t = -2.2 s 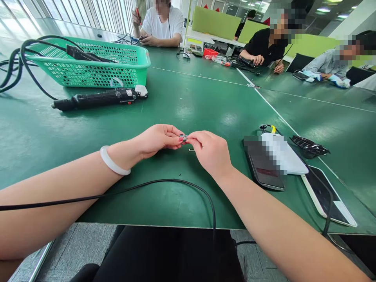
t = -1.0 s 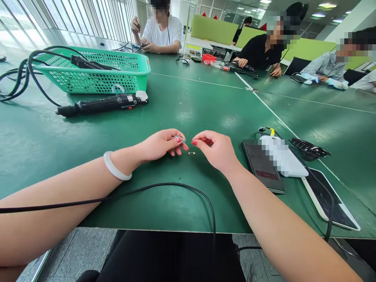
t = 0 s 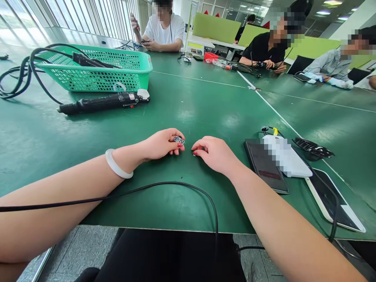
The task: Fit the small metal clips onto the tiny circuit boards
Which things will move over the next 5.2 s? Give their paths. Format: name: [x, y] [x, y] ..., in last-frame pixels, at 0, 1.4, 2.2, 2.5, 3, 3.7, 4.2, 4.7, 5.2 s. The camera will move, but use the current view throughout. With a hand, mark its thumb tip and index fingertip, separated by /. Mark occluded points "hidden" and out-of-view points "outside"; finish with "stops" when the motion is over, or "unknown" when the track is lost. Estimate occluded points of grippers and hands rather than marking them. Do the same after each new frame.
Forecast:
tiny circuit board: [179, 140] [179, 138] [182, 143] [183, 144] [184, 147] [184, 146] [182, 143] [182, 144] [183, 146]
small metal clip: [194, 154] [193, 152] [193, 146] [194, 141] [189, 147] [187, 147] [185, 144] [185, 145] [186, 147]
left hand: [181, 147]/[184, 142] [186, 144]/[187, 139] [188, 148]/[187, 144] [190, 150]/[187, 145] [190, 154]/[189, 148] [189, 153]/[189, 148] [186, 148]/[187, 144] [187, 150]/[189, 146] [188, 153]/[190, 146]
right hand: [198, 150]/[193, 153] [201, 152]/[199, 155] [201, 145]/[199, 150] [202, 141]/[199, 145] [194, 144]/[191, 149] [195, 144]/[190, 148] [194, 147]/[188, 143] stops

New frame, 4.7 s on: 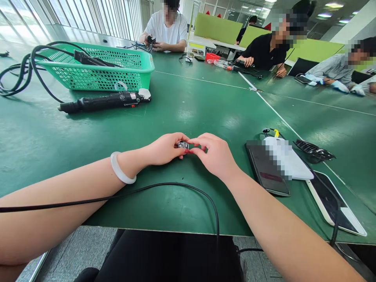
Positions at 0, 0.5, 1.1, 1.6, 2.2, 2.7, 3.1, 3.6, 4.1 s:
tiny circuit board: [183, 145] [185, 147] [185, 142] [150, 130] [111, 135] [110, 137] [104, 125] [192, 136] hidden
small metal clip: [187, 146] [188, 147] hidden hidden [121, 137] stops
left hand: [188, 151]/[190, 147] [190, 154]/[192, 147] [192, 139]/[196, 142] [152, 135]/[156, 135] [112, 137]/[112, 132] [110, 138]/[112, 135] [111, 127]/[110, 125] [196, 137]/[196, 138] [188, 127]/[191, 127]
right hand: [193, 149]/[187, 143] [193, 149]/[187, 145] [188, 144]/[187, 143] [189, 145]/[189, 142] [192, 144]/[189, 142] [194, 143]/[190, 143] [196, 143]/[190, 142] [197, 142]/[192, 147] [187, 150]/[184, 148]

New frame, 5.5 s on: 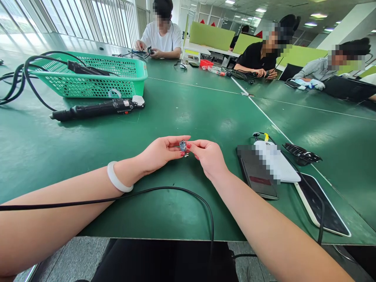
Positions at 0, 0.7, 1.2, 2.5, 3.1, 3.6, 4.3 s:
tiny circuit board: [183, 146] [183, 148] [182, 147] [171, 139] [177, 144] [182, 156] [167, 136]
left hand: [186, 154]/[190, 138] [185, 155]/[189, 139] [188, 153]/[191, 141] [177, 139]/[178, 136] [178, 146]/[184, 139] [186, 154]/[193, 154] [167, 137]/[171, 132]
right hand: [185, 143]/[185, 145] [185, 146]/[184, 148] [184, 146]/[185, 150] [188, 155]/[184, 154] [192, 148]/[189, 153] [188, 147]/[182, 152] [175, 156]/[171, 153]

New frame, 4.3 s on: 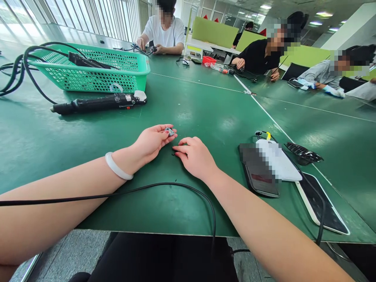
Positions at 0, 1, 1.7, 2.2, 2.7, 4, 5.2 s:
tiny circuit board: [170, 132] [182, 145] [182, 145] [180, 141] [177, 139] stops
left hand: [170, 133]/[174, 128] [182, 147]/[189, 144] [183, 146]/[188, 146] [179, 142]/[186, 139] [175, 141]/[182, 135] [178, 138]/[178, 134] [181, 139]/[176, 135]
right hand: [178, 152]/[173, 149] [192, 141]/[186, 147] [190, 143]/[186, 147] [190, 145]/[187, 148] [183, 153]/[181, 159] [193, 151]/[192, 155] [175, 154]/[173, 156]

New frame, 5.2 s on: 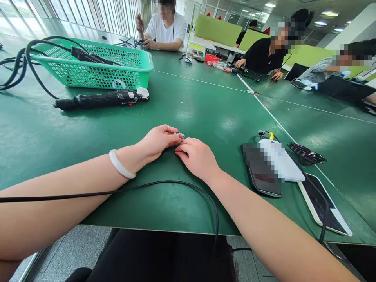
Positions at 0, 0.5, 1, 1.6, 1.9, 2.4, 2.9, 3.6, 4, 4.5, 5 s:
tiny circuit board: [181, 136] [181, 137] [185, 137] [181, 137] [180, 138] [180, 138] [181, 140] [182, 141] stops
small metal clip: hidden [189, 150] [189, 150] [189, 150] [189, 149] hidden hidden [195, 149] [194, 149] [193, 149] [193, 144]
tiny black part: [176, 153] [186, 138] hidden hidden hidden hidden hidden hidden hidden hidden hidden
left hand: [183, 136]/[179, 133] [186, 140]/[181, 136] [188, 143]/[183, 136] [185, 143]/[181, 136] [183, 144]/[180, 135] [183, 142]/[181, 136] [185, 144]/[181, 138] [187, 147]/[181, 140] [187, 147]/[181, 141] [186, 148]/[180, 141] [187, 150]/[187, 136]
right hand: [178, 151]/[175, 153] [192, 139]/[187, 141] [192, 139]/[189, 139] [192, 149]/[190, 148] [193, 147]/[191, 151] [194, 147]/[190, 151] [192, 148]/[192, 150] [205, 149]/[201, 147] [200, 148]/[197, 151] [199, 147]/[197, 151] [201, 142]/[197, 147]

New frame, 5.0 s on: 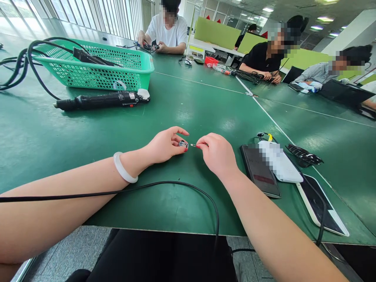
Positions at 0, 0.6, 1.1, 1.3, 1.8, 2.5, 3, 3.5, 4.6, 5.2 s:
tiny circuit board: [183, 144] [184, 144] [184, 142] [184, 142] [186, 146] [187, 145] [190, 140] [188, 142] [113, 122] [115, 126]
small metal clip: [193, 145] [188, 145] [188, 143] [187, 142] [189, 147] [191, 146] [193, 141] hidden hidden [122, 131]
left hand: [188, 151]/[188, 137] [189, 151]/[192, 146] [191, 148]/[193, 142] [191, 148]/[193, 138] [192, 153]/[196, 148] [189, 157]/[193, 137] [189, 157]/[192, 136] [191, 139]/[191, 139] [118, 124]/[122, 122] [117, 129]/[115, 124]
right hand: [201, 143]/[197, 148] [193, 143]/[189, 148] [193, 145]/[190, 142] [190, 149]/[188, 143] [192, 149]/[190, 149] [193, 149]/[191, 146] [195, 145]/[194, 141] [188, 146]/[190, 144] [188, 147]/[188, 139] [191, 144]/[189, 138]

